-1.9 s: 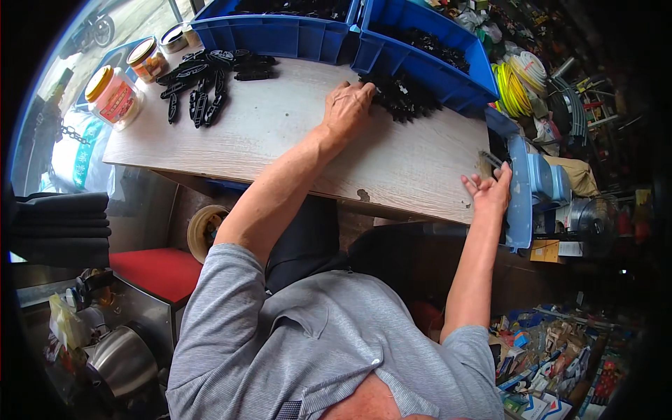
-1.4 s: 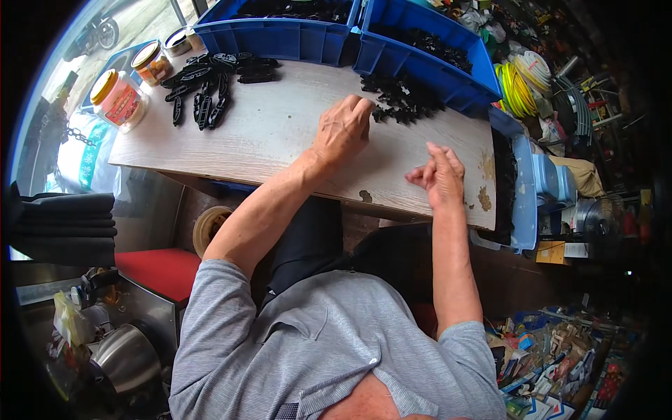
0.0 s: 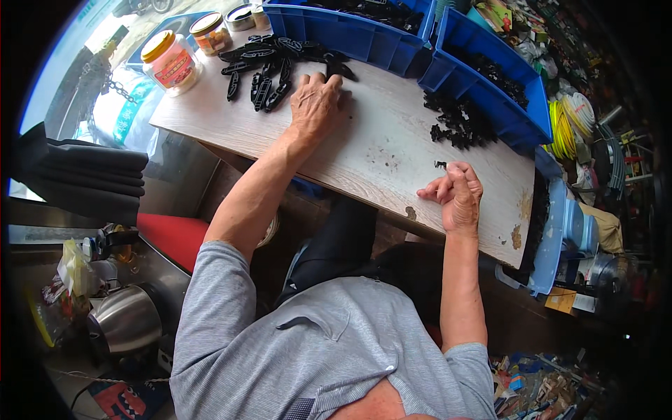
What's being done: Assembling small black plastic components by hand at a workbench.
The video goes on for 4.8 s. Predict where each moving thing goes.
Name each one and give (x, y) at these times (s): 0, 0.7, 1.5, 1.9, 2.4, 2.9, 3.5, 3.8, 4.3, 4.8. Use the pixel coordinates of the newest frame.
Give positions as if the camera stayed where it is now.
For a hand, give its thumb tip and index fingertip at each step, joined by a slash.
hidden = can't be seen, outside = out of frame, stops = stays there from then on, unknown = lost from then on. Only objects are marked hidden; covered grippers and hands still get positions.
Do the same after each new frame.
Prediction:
black oblong plastic shell: hidden (360, 99) (439, 177) (438, 176) (475, 175) hidden hidden hidden hidden hidden
black oblong plastic shell: (342, 70) (366, 75) (366, 75) (366, 75) (366, 75) (366, 75) (366, 75) (366, 75) (366, 75) (378, 83)
left hand: (339, 95)/(335, 84) (354, 106)/(353, 97) (439, 170)/(438, 171) (431, 165)/(430, 170) (424, 130)/(434, 123) (424, 138)/(430, 134) (440, 162)/(441, 165) (439, 164)/(440, 166) (426, 157)/(429, 152) (366, 86)/(375, 77)
right hand: (452, 165)/(447, 167) (453, 166)/(448, 164) (449, 172)/(451, 168) (443, 170)/(441, 181) (490, 178)/(479, 196) (514, 185)/(506, 190) (453, 168)/(451, 163) (457, 167)/(452, 165) (454, 173)/(452, 173) (458, 172)/(455, 173)

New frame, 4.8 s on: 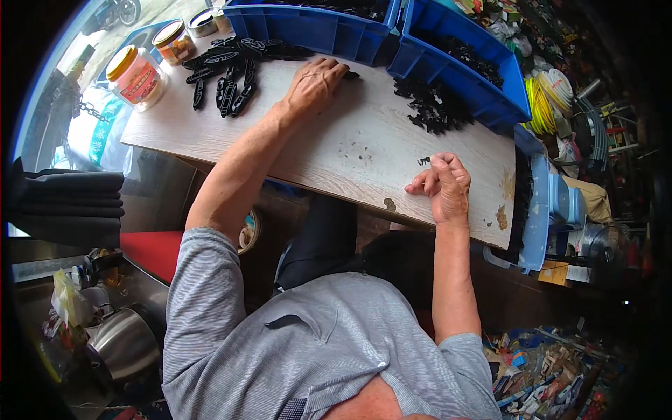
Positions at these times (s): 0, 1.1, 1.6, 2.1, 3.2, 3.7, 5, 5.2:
black oblong plastic shell: (346, 75) (374, 133) (404, 158) (418, 167) (422, 171) (494, 174) hidden hidden
left hand: (335, 79)/(343, 69) (367, 140)/(365, 124) (402, 161)/(402, 150) (423, 172)/(420, 162) (412, 157)/(413, 161) (409, 117)/(410, 113) (414, 145)/(413, 140) (409, 142)/(407, 137)
right hand: (436, 157)/(433, 158) (437, 158)/(435, 158) (443, 157)/(439, 155) (437, 163)/(437, 158) (425, 159)/(423, 174) (504, 177)/(493, 188) (426, 145)/(428, 140) (418, 145)/(419, 141)

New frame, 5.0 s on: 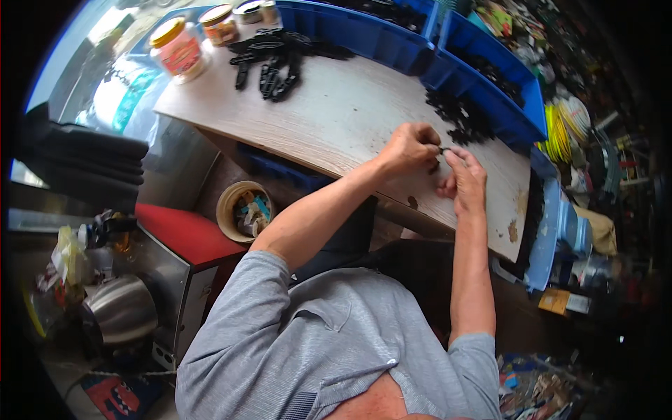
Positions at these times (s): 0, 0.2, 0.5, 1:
black oblong plastic shell: (286, 87) (286, 87) (286, 87) (334, 97)
left hand: (438, 151)/(437, 147) (434, 148)/(432, 144) (359, 105)/(352, 90) (329, 107)/(329, 94)

